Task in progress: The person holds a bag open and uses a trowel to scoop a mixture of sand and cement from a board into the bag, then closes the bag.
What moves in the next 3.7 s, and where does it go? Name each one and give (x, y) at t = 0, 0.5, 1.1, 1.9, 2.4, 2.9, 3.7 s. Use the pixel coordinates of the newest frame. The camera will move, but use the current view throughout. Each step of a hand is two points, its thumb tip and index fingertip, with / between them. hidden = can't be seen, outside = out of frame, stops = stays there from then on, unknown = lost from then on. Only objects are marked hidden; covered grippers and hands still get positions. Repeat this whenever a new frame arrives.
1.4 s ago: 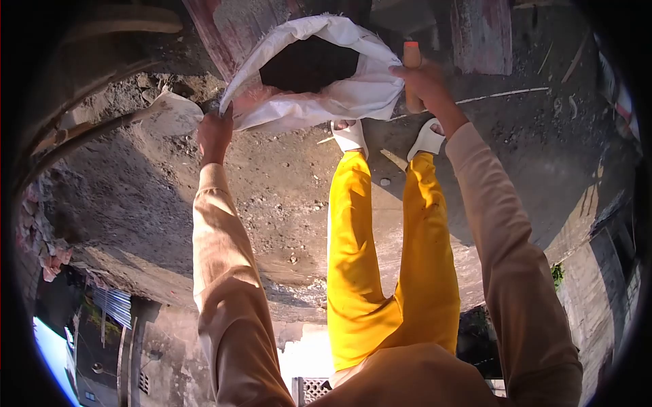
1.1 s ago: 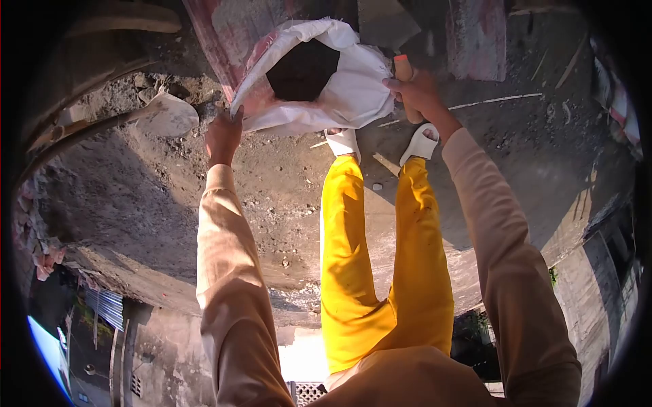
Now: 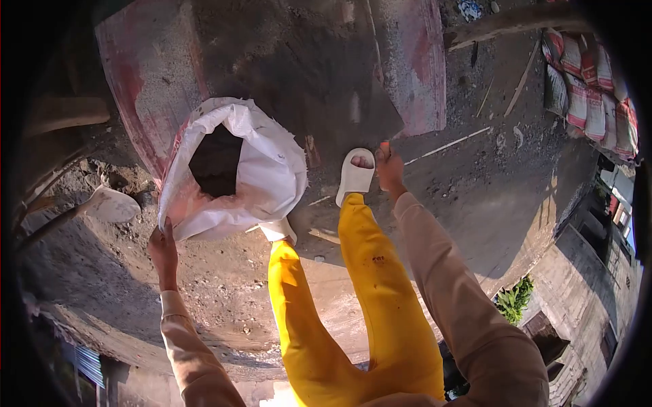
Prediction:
white woven sack with red print: (232, 169) (232, 169) (229, 164) (219, 164) (231, 166) (217, 174) (329, 267)
trowel with wooden handle: (384, 144) (378, 120) (361, 106) (248, 186) (235, 128) stops
left hand: (167, 220)/(168, 228) (168, 224)/(167, 230) (171, 217)/(167, 218) (178, 211)/(173, 207) (239, 223)/(250, 214) (240, 211)/(236, 217) (311, 328)/(309, 327)
right hand: (379, 151)/(383, 151) (373, 125)/(375, 124) (358, 112)/(357, 113) (251, 203)/(255, 191) (285, 185)/(296, 181) (242, 200)/(254, 204) (298, 306)/(288, 283)

